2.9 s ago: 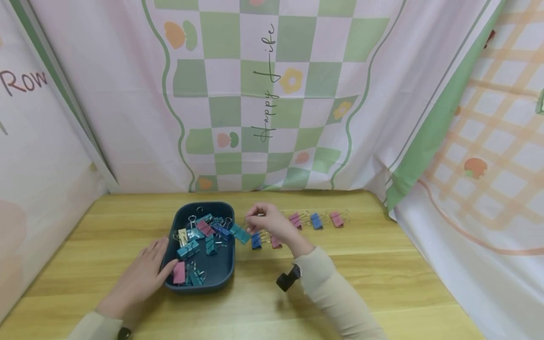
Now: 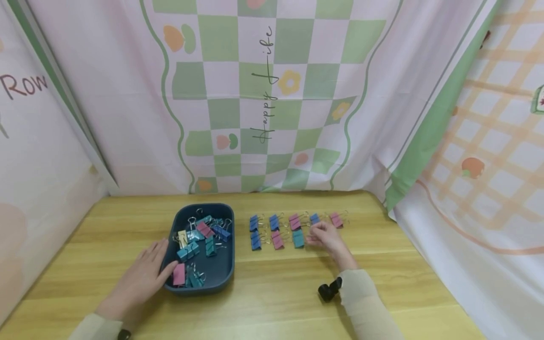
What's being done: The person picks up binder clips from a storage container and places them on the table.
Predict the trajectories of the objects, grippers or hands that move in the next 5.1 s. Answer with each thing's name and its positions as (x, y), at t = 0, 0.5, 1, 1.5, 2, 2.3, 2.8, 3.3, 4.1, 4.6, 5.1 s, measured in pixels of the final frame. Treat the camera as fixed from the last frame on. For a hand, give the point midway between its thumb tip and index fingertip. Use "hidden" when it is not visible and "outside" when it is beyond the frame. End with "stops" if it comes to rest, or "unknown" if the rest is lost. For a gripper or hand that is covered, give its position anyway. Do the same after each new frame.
teal binder clip: (188, 250) (188, 250) (188, 250) (188, 250) (188, 250) (188, 250) (188, 250) (185, 250) (191, 252) (209, 244) (241, 229)
right hand: (322, 229) (320, 221) (292, 209) (259, 212) (229, 224) (215, 234) (203, 243) (197, 247) (204, 242) (222, 228) (256, 213)

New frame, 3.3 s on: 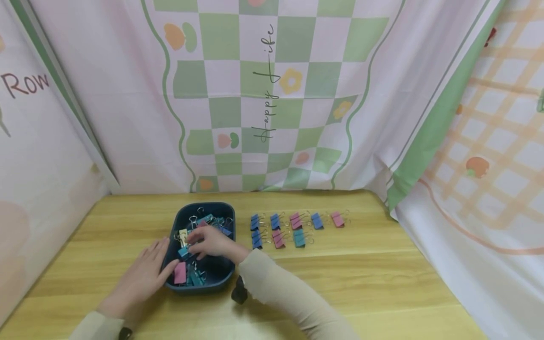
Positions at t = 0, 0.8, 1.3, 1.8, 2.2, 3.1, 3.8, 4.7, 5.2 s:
teal binder clip: (186, 249) (192, 251) (210, 243) (242, 228) (261, 224) (311, 222) (322, 234) stops
right hand: (198, 246) (205, 241) (223, 227) (257, 213) (278, 208) (332, 207) (345, 223) (345, 226) (340, 212)

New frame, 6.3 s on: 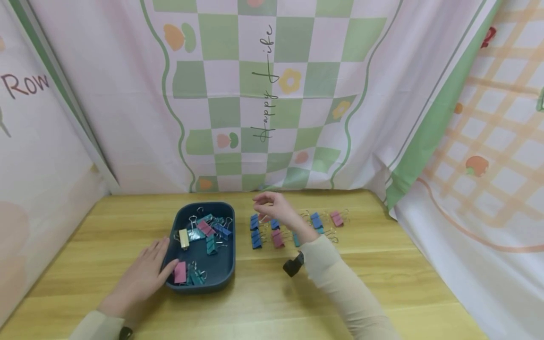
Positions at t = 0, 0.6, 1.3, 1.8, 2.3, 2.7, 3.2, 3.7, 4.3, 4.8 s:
teal binder clip: (211, 245) (211, 245) (211, 245) (209, 248) (202, 251) (200, 252) (200, 243) (217, 225) (250, 213) (282, 207)
right hand: (265, 204) (235, 223) (226, 231) (222, 239) (216, 241) (214, 242) (218, 232) (238, 215) (271, 204) (303, 198)

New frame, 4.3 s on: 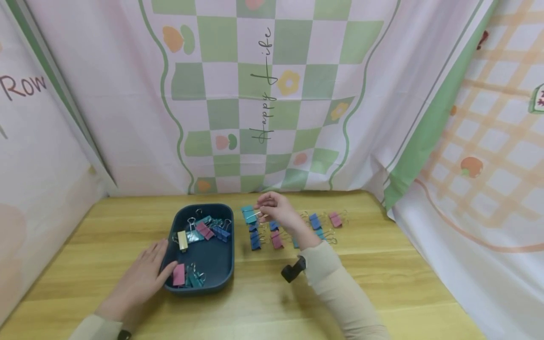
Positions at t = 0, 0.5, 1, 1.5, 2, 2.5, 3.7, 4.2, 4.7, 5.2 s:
teal binder clip: (249, 214) (280, 208) (311, 210) (337, 221) (342, 232) (342, 235) hidden (343, 236) stops
right hand: (270, 205) (301, 199) (332, 200) (356, 210) (360, 220) (358, 223) (305, 203) (270, 213) (236, 233) (211, 257)

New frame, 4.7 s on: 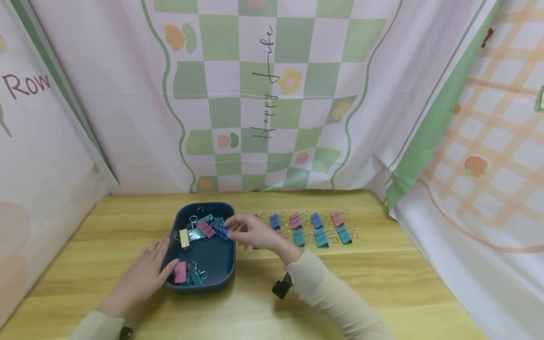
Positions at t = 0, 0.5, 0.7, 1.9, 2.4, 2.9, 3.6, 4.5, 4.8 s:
teal binder clip: (196, 278) (196, 278) (196, 278) (206, 269) (214, 252) (235, 238) (254, 241) (259, 257) (259, 257)
right hand: (237, 231) (213, 255) (207, 263) (214, 255) (229, 238) (255, 227) (278, 233) (281, 251) (281, 253)

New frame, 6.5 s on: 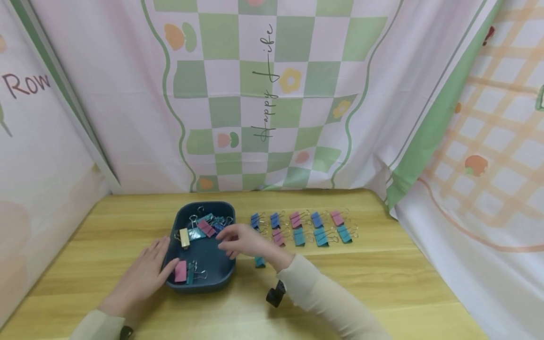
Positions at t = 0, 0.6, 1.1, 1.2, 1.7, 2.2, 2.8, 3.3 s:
teal binder clip: (190, 273) (190, 273) (190, 273) (190, 273) (191, 273) (192, 272) (197, 266) (205, 251)
right hand: (229, 244) (206, 261) (202, 267) (202, 268) (204, 271) (206, 270) (213, 260) (223, 246)

